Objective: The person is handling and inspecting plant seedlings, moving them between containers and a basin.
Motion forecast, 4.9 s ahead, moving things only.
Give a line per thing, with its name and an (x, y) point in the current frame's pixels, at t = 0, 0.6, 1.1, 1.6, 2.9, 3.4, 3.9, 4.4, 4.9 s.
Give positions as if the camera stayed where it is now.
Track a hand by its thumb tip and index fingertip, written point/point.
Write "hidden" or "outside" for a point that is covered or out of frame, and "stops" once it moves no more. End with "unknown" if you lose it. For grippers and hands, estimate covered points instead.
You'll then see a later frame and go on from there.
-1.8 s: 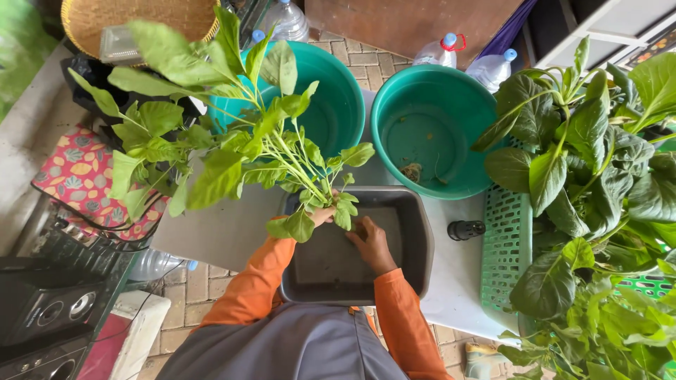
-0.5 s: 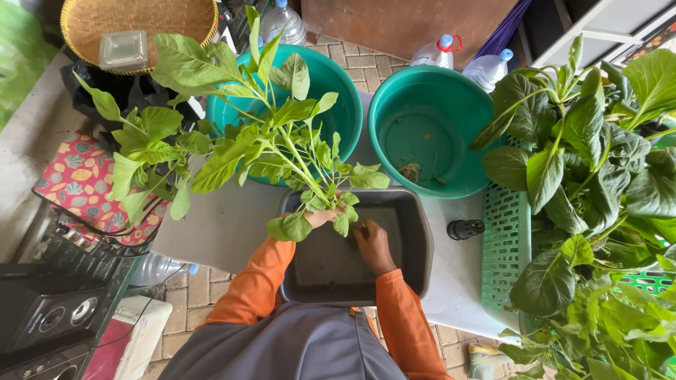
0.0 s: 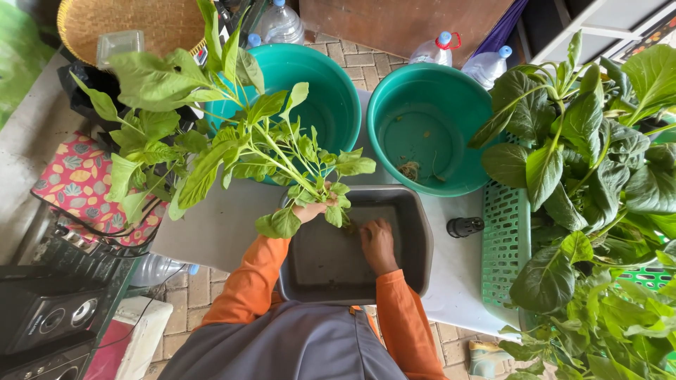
bunch of leafy amaranth with roots: (256, 132) (270, 136) (262, 142) (276, 130) (277, 133) (288, 123) (282, 126) (279, 129) (277, 128)
left hand: (320, 192)/(328, 186) (325, 200)/(332, 189) (331, 212)/(336, 196) (335, 201)/(338, 186) (344, 194)/(344, 191) (350, 199)/(341, 197) stops

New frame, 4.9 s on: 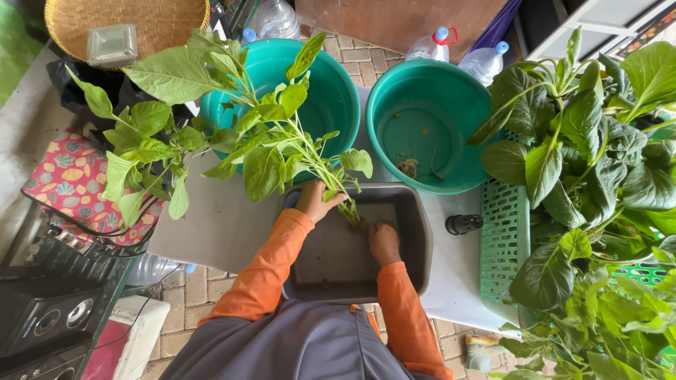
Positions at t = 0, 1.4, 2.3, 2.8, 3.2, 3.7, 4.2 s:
bunch of leafy amaranth with roots: (275, 125) (280, 127) (286, 125) (283, 124) (298, 113) (314, 113) (318, 123)
left hand: (346, 197)/(338, 191) (349, 203)/(342, 179) (348, 203)/(341, 178) (348, 200)/(338, 175) (349, 200)/(342, 187) (353, 200)/(343, 199) (352, 202)/(351, 204)
right hand: (372, 228)/(376, 228) (355, 220)/(360, 219) (370, 216)/(372, 216) (347, 229)/(360, 219) (358, 222)/(361, 218) (368, 219)/(366, 209) (364, 221)/(361, 215)

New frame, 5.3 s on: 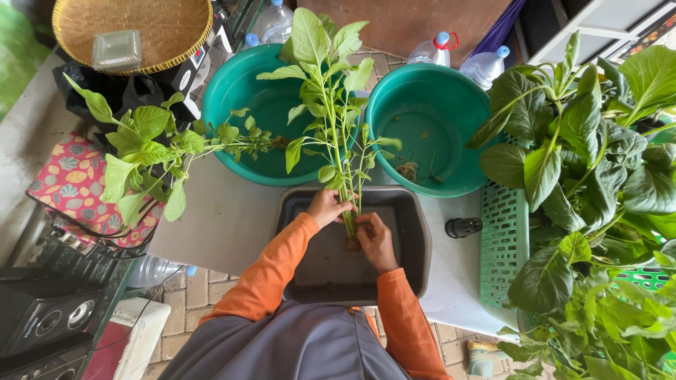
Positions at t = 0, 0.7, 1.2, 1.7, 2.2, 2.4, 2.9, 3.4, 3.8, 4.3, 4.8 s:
bunch of leafy amaranth with roots: (330, 121) (333, 114) (300, 132) (239, 159) (273, 182) (272, 186) (219, 172) (204, 170) (214, 166) (233, 169) (242, 170)
left hand: (351, 203)/(357, 197) (353, 203)/(357, 196) (347, 199)/(344, 196) (321, 223)/(335, 217) (308, 218)/(320, 211) (310, 213)/(318, 209) (300, 200)/(305, 189) (308, 202)/(313, 195) (311, 204)/(318, 199) (315, 197)/(321, 196) (318, 200)/(323, 200)
right hand: (360, 228)/(358, 221) (351, 242)/(356, 226) (350, 226)/(358, 234) (342, 241)/(351, 239) (345, 239)/(351, 237) (350, 236)/(354, 227) (368, 232)/(369, 232) (354, 231)/(362, 211) (359, 227)/(364, 220) (370, 224)/(366, 221) (374, 226)/(367, 222)

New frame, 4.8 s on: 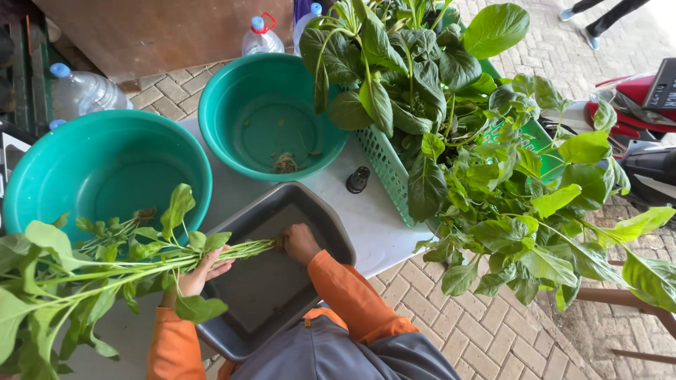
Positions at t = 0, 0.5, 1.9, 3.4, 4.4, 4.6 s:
bunch of leafy amaranth with roots: (111, 272) (67, 290) (106, 254) (88, 282) (59, 278) (81, 270)
left hand: (213, 249)/(221, 245) (215, 248)/(216, 239) (236, 242)/(231, 228) (190, 254)/(217, 250) (195, 242)/(199, 233) (220, 238)/(208, 230)
right hand: (286, 235)/(278, 236) (291, 234)/(293, 232) (279, 237)/(274, 229) (285, 220)/(279, 231) (283, 239)/(283, 230) (273, 238)/(278, 230)

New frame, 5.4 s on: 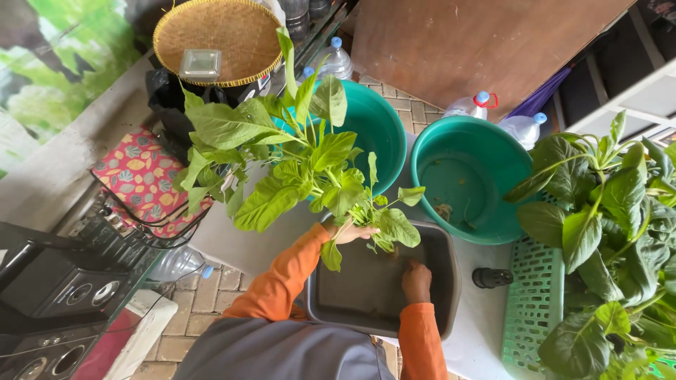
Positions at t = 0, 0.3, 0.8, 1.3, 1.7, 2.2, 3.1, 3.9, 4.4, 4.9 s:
bunch of leafy amaranth with roots: (312, 169) (325, 173) (310, 161) (320, 175) (335, 178) (422, 143) (406, 148) (264, 146) (252, 169) (274, 171)
left hand: (375, 230)/(377, 204) (374, 233)/(367, 203) (376, 245)/(379, 218) (365, 238)/(368, 232) (392, 238)/(408, 224) (437, 243)/(444, 225) (431, 250)/(442, 225) (305, 143)/(303, 134) (272, 161)/(290, 164) (293, 163)/(305, 161)
right hand: (409, 266)/(405, 260) (408, 263)/(409, 265) (382, 264)/(386, 259) (386, 272)/(398, 266) (389, 264)/(395, 266) (385, 271)/(390, 278) (402, 265)/(406, 277) (443, 309)/(444, 300) (438, 367)/(441, 347) outside

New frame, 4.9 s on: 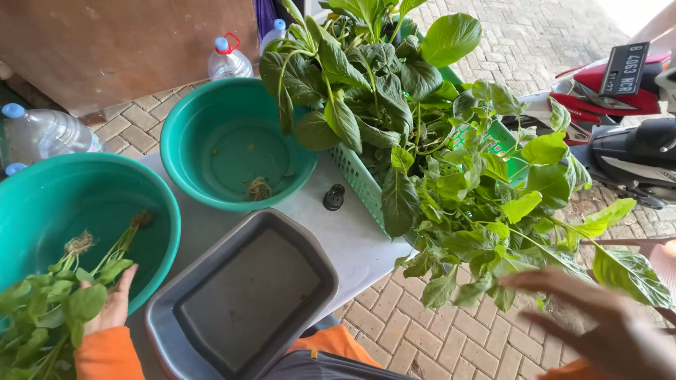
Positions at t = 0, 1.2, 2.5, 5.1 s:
bunch of leafy amaranth with roots: (63, 311) (64, 339) stops
leafy green amaranth plant: hidden (528, 162) (545, 162) hidden
left hand: (78, 282)/(93, 264) (170, 300)/(180, 280) (185, 302)/(191, 283) (213, 250)/(183, 180)
right hand: (517, 325)/(499, 287) (445, 158)/(455, 160) (419, 146)/(426, 145) unknown

